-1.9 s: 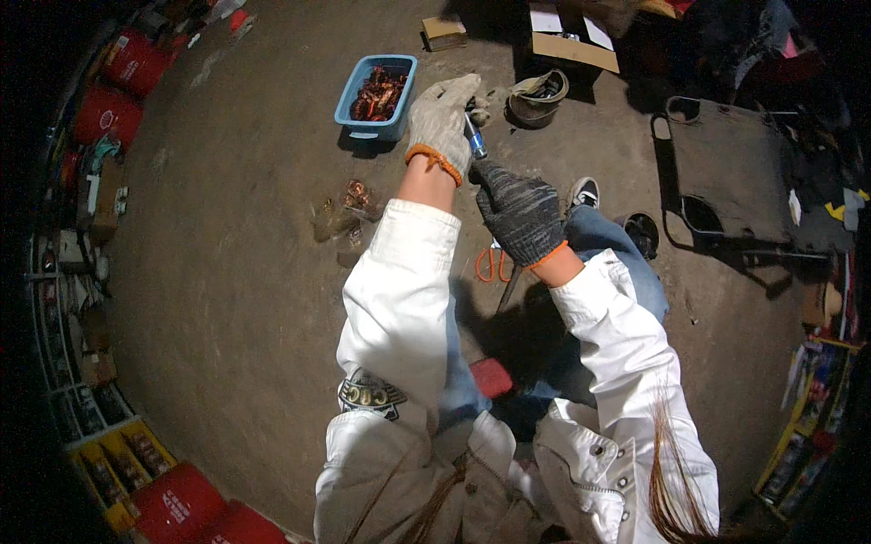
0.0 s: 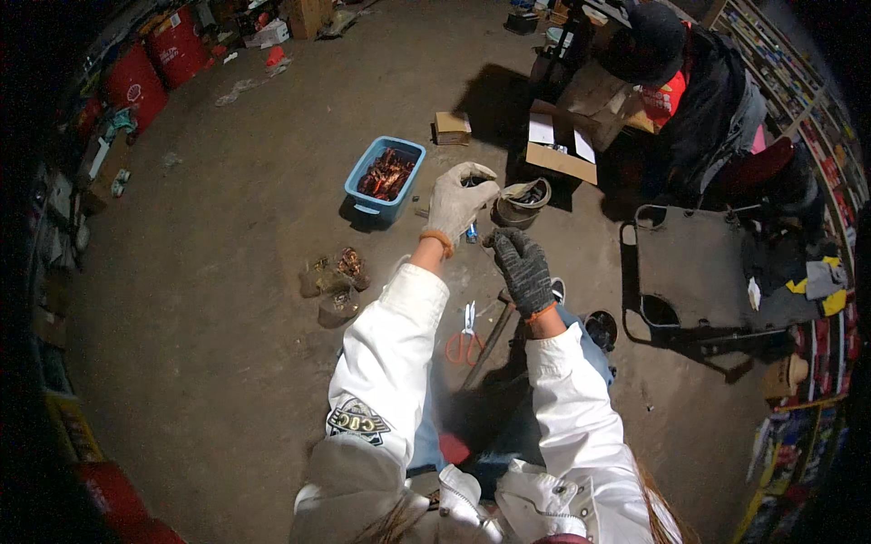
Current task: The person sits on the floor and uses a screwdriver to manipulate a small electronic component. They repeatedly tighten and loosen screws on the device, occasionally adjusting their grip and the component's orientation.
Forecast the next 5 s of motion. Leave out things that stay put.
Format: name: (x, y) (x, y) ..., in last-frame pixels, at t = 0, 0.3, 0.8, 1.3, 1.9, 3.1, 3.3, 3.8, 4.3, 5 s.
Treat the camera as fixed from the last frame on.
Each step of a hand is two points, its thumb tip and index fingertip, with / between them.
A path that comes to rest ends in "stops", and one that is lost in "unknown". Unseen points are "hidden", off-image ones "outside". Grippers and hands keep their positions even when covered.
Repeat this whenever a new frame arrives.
black and blue cylindrical coil component: (471, 218) (470, 222) (444, 207) (432, 195) (464, 187) (475, 203) (479, 212) (477, 211) (465, 215) (437, 210)
left hand: (495, 189)/(491, 182) (492, 177)/(490, 176) (442, 162)/(442, 171) (434, 154)/(433, 162) (466, 144)/(466, 139) (473, 163)/(481, 166) (489, 169)/(493, 171) (474, 164)/(493, 177) (463, 172)/(476, 184) (426, 171)/(443, 186)
right hand: (495, 246)/(489, 239) (487, 263)/(477, 249) (477, 270)/(471, 263) (497, 281)/(500, 253) (434, 416)/(411, 382) (488, 251)/(480, 243) (490, 249)/(480, 242) (489, 254)/(481, 246) (482, 257)/(481, 247) (483, 272)/(477, 264)

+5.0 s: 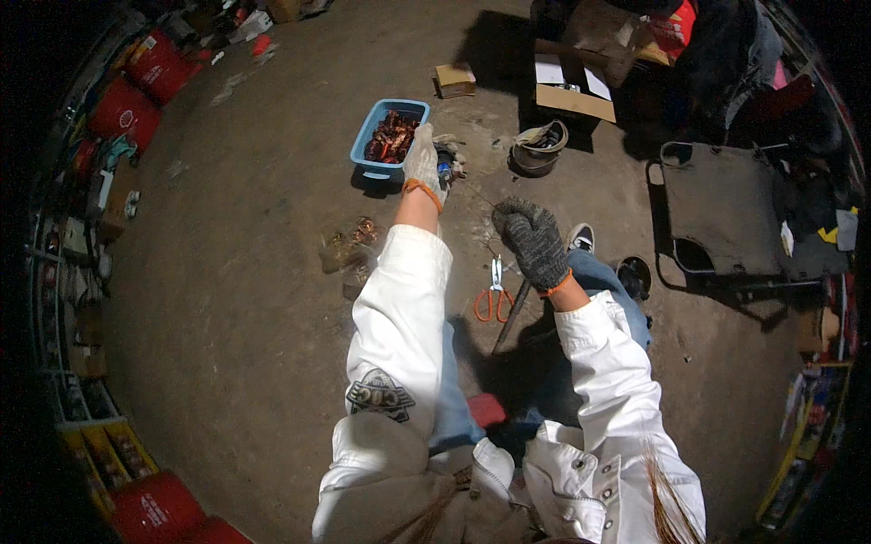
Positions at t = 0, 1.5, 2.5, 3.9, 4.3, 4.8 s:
black and blue cylindrical coil component: (444, 165) (528, 181) (508, 174) (440, 163) (425, 178) (413, 155)
left hand: (426, 126)/(447, 139) (542, 142)/(540, 134) (503, 122)/(508, 138) (432, 132)/(438, 139) (421, 145)/(425, 153) (406, 132)/(411, 137)
right hand: (499, 225)/(492, 218) (529, 212)/(522, 197) (518, 206)/(502, 201) (547, 230)/(543, 224) (549, 246)/(542, 235) (563, 213)/(549, 204)

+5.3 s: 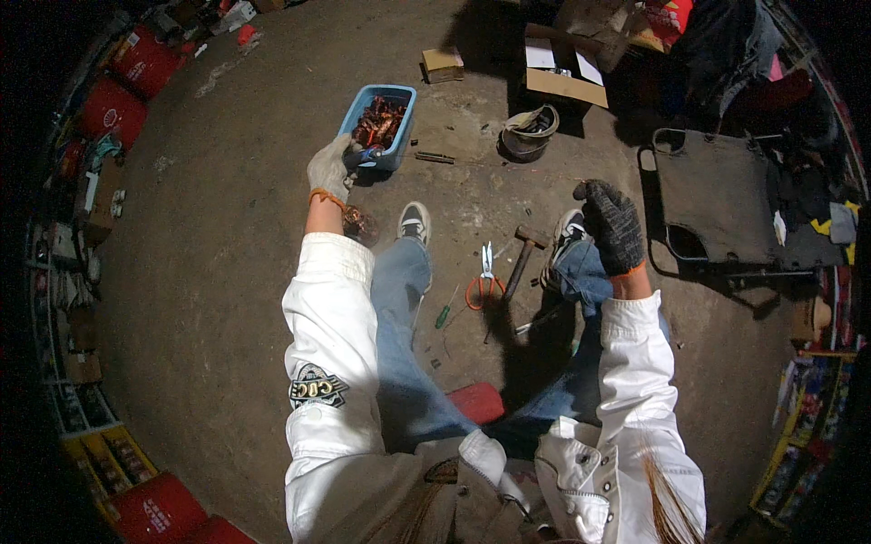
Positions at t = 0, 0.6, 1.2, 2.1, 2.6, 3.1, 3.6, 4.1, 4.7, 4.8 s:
black and blue cylindrical coil component: (357, 156) (344, 155) (469, 147) (489, 140) (516, 176) (533, 177) (534, 174) (532, 176) (533, 180) (537, 186)
left hand: (347, 136)/(351, 143) (328, 122)/(335, 123) (474, 113)/(472, 104) (467, 102)/(471, 106) (517, 141)/(514, 134) (520, 131)/(525, 136) (503, 123)/(524, 135) (501, 124)/(520, 137) (503, 135)/(523, 147) (506, 135)/(523, 148)
right hand: (591, 190)/(577, 196) (587, 201)/(578, 181) (512, 181)/(505, 165) (522, 199)/(521, 175) (526, 214)/(524, 189) (535, 199)/(536, 196) (550, 197)/(537, 188) (547, 202)/(573, 178) (561, 200)/(571, 189) (563, 198)/(571, 189)

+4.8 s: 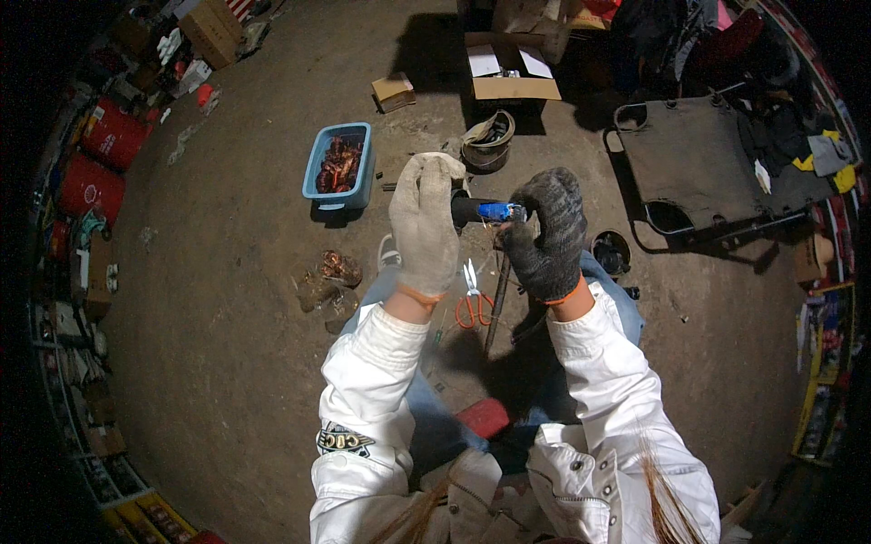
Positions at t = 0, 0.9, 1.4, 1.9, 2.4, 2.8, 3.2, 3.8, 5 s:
black and blue cylindrical coil component: (475, 211) (456, 202) (445, 204) (442, 199) (441, 194) (440, 192) (441, 192) (441, 191) (343, 203)
small round metal end cap: (517, 212) (503, 201) (511, 208) (514, 208) (499, 204) (490, 197) (486, 194) (485, 195) hidden
left hand: (433, 168)/(455, 175) (430, 171)/(447, 178) (406, 159)/(438, 173) (404, 156)/(438, 172) (412, 157)/(442, 169) (418, 161)/(444, 171) (418, 162)/(444, 171) (415, 164)/(444, 176) (325, 169)/(323, 176)
right hand: (504, 216)/(511, 206) (494, 210)/(477, 197) (526, 204)/(490, 194) (514, 211)/(485, 196) (501, 209)/(479, 203) (489, 212)/(470, 196) (487, 202)/(466, 187) (488, 200)/(470, 188) (508, 263)/(508, 255)

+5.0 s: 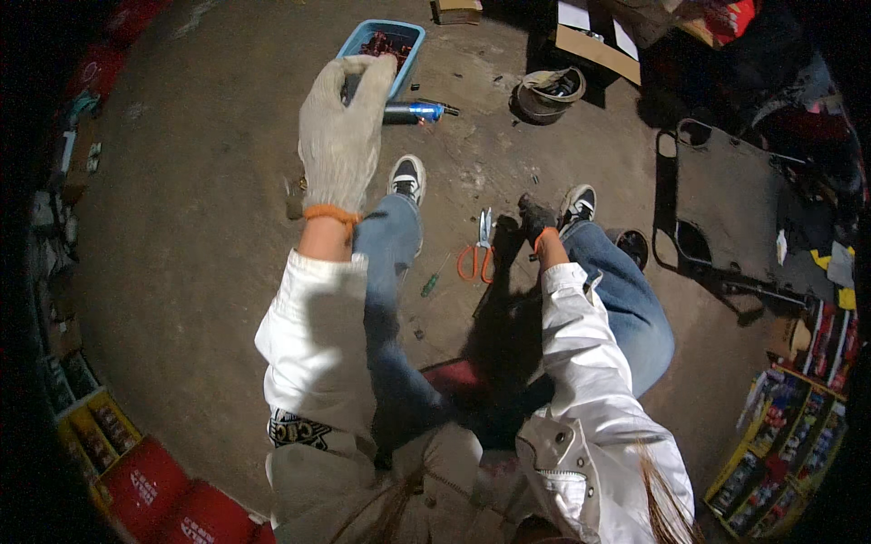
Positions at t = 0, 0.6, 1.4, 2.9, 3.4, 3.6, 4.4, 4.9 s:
black and blue cylindrical coil component: (399, 113) (422, 103) (525, 122) (387, 74) (420, 87) (427, 95) (453, 114) (462, 114)
green-handled screwdriver: (431, 282) (431, 282) hidden (461, 272) (573, 256) (599, 179) (521, 153) (509, 151)
left hand: (392, 61)/(378, 70) (410, 61)/(403, 48) (514, 50)/(528, 54) (332, 44)/(350, 20) (373, 19)/(398, 6) (400, 24)/(434, 20) (462, 38)/(455, 40) (465, 42)/(464, 45)
right hand: (523, 221)/(525, 213) (525, 204)/(523, 197) (584, 173)/(563, 143) (436, 292)/(444, 291) (586, 281)/(560, 247) (605, 201)/(595, 167) (559, 206)/(545, 167) (533, 202)/(525, 168)

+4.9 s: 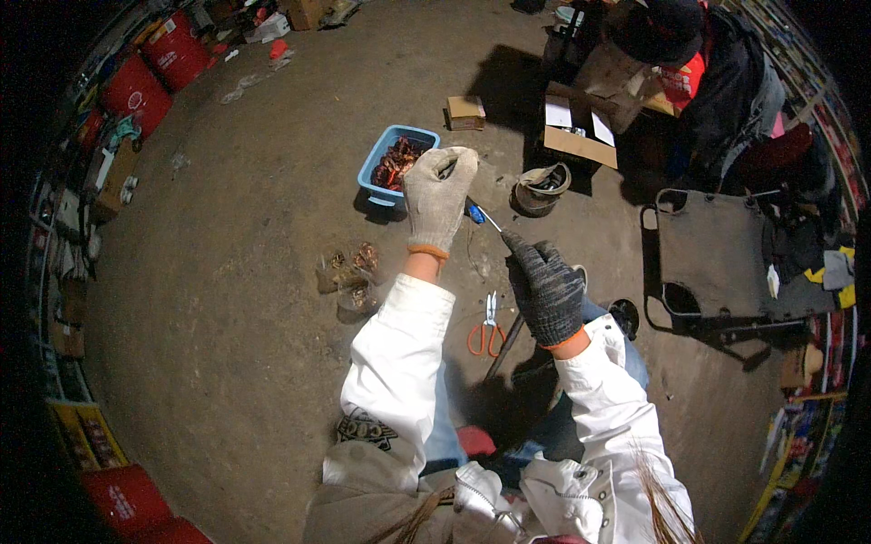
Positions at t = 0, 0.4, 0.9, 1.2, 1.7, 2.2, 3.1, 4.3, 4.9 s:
black and blue cylindrical coil component: (468, 205) (471, 206) (493, 225) (510, 226) (470, 211) (467, 210) (470, 222) (515, 207) (524, 208)
green-handled screwdriver: (504, 234) (512, 240) (544, 237) (549, 237) (533, 232) (519, 244) (508, 251) (557, 226) (564, 225)
left hand: (469, 155)/(469, 157) (461, 153)/(480, 156) (498, 171)/(511, 179) (524, 186)/(528, 185) (453, 154)/(483, 162) (443, 158)/(475, 161) (458, 172)/(475, 180) (463, 153)/(517, 165) (502, 188)/(517, 192)
right hand: (519, 266)/(512, 242) (518, 253)/(509, 234) (518, 244)/(520, 230) (514, 241)/(520, 234) (540, 249)/(533, 224) (535, 277)/(532, 249) (510, 273)/(505, 248) (532, 225)/(538, 212) (550, 220)/(558, 202)

